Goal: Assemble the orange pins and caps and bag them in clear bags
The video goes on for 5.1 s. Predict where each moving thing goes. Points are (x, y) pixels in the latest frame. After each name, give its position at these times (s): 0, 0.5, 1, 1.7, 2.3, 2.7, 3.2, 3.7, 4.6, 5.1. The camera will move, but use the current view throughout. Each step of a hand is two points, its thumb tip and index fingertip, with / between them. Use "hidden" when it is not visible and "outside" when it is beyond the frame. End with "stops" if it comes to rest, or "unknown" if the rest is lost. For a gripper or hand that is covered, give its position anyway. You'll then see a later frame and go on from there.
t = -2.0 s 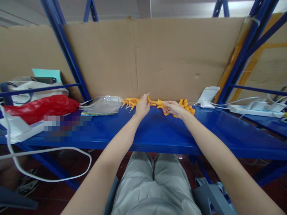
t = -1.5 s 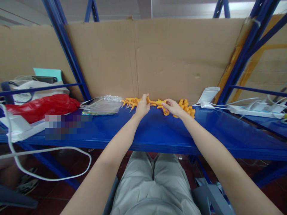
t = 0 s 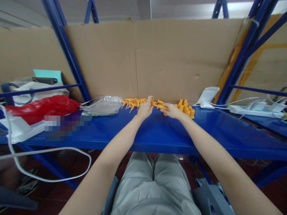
orange T-handle corkscrew pin: (154, 105) (154, 103) (153, 106) (154, 107) (153, 106) (154, 109) (156, 112) (156, 111) (154, 110) (152, 106)
orange flared cap: (163, 107) (162, 105) (161, 107) (160, 108) (159, 106) (159, 108) (161, 107) (161, 106) (160, 105) (173, 93)
left hand: (152, 106)/(153, 98) (152, 106)/(153, 97) (153, 109)/(151, 101) (152, 110)/(152, 103) (152, 109)/(150, 102) (154, 111)/(152, 105) (159, 113)/(157, 116) (160, 111)/(157, 115) (158, 109)/(155, 114) (153, 108)/(152, 111)
right hand: (160, 110)/(158, 106) (161, 107)/(161, 105) (162, 108)/(161, 107) (160, 110)/(160, 109) (161, 106)/(159, 106) (161, 106)/(158, 106) (165, 105)/(161, 103) (166, 102)/(162, 102) (162, 105)/(162, 103) (172, 94)/(171, 93)

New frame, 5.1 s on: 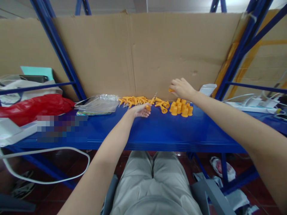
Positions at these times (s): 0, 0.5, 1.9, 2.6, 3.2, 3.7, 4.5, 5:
orange T-handle corkscrew pin: (150, 105) (149, 100) (159, 98) (165, 98) (165, 97) (158, 96) (140, 96) hidden
orange flared cap: (171, 90) (178, 112) (180, 110) stops
left hand: (151, 106)/(151, 110) (150, 101)/(151, 105) (157, 103)/(157, 95) (160, 111)/(161, 110) (163, 113)/(161, 115) (162, 110)/(160, 111) (142, 103)/(143, 105) unknown
right hand: (170, 91)/(170, 90) (176, 116)/(177, 112) (156, 101)/(158, 104) (161, 99)/(163, 100) (162, 99)/(162, 100) (161, 101)/(157, 102) (159, 114)/(156, 111) (158, 113)/(154, 112)

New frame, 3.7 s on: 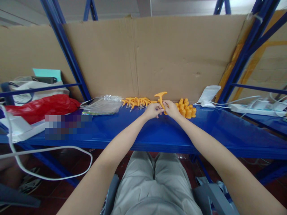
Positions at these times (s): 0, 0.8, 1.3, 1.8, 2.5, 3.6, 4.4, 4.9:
orange T-handle corkscrew pin: (161, 97) (142, 97) hidden hidden (143, 99) hidden hidden hidden
orange T-handle corkscrew pin: (162, 106) (162, 106) (160, 108) (159, 108) (152, 103) (151, 101) (148, 100) (148, 100)
orange flared cap: (165, 112) hidden hidden hidden (158, 103) (161, 102) stops
left hand: (164, 111)/(162, 112) (145, 104)/(145, 105) unknown
right hand: (163, 103)/(159, 103) (161, 115)/(158, 112) (160, 115)/(156, 113) (163, 107)/(158, 105) (162, 105)/(153, 104) (159, 103)/(163, 104) (159, 104)/(161, 100) (159, 103)/(161, 101)

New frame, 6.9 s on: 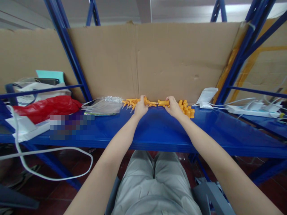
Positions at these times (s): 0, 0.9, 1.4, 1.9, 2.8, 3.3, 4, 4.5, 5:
orange T-handle corkscrew pin: (148, 102) (148, 102) (148, 103) (149, 104) (163, 102) (168, 99) (157, 97) (142, 98) (141, 99)
orange flared cap: (163, 103) (167, 108) (169, 111) (169, 113) stops
left hand: (147, 106)/(146, 97) (147, 105)/(144, 97) (147, 105)/(145, 98) (146, 107)/(148, 99) (157, 104)/(161, 95) (165, 112)/(165, 109) (160, 106)/(158, 109) (144, 104)/(143, 105) unknown
right hand: (167, 106)/(163, 101) (166, 110)/(166, 108) (169, 112)/(168, 108) (167, 111)/(167, 109) (157, 105)/(162, 107) (161, 100)/(165, 104) (166, 109)/(164, 108) (170, 113)/(165, 111) (171, 113)/(166, 109)

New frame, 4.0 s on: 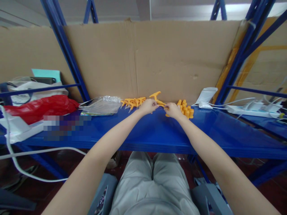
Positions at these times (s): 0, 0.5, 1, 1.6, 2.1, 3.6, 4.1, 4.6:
orange T-handle corkscrew pin: (155, 97) (140, 98) (139, 98) stops
orange T-handle corkscrew pin: hidden (166, 106) (166, 106) (166, 106) (167, 106) (153, 107) (149, 103) (150, 103)
left hand: (159, 106)/(156, 109) (143, 103)/(142, 105) unknown
right hand: (165, 108)/(163, 108) (169, 113)/(164, 111) (169, 113)/(164, 109) (172, 112)/(169, 109) (175, 112)/(172, 107) (156, 108)/(156, 103) (161, 105)/(159, 102) (162, 106)/(160, 101)

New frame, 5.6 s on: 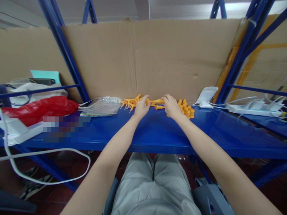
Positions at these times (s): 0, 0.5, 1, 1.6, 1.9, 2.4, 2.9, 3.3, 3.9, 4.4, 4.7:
orange T-handle corkscrew pin: (150, 102) (148, 102) (150, 104) (148, 103) (149, 108) (149, 108) (149, 105) stops
orange flared cap: (160, 101) (159, 102) (160, 102) (159, 102) (162, 102) (172, 98) (174, 102) (174, 111) (173, 115) stops
right hand: (164, 103)/(158, 100) (160, 103)/(158, 98) (164, 104)/(158, 99) (162, 104)/(158, 101) (166, 102)/(160, 99) (174, 101)/(170, 95) (171, 104)/(172, 99) (171, 112)/(171, 112) (172, 114)/(171, 114) (171, 109)/(170, 108) (172, 111)/(171, 110)

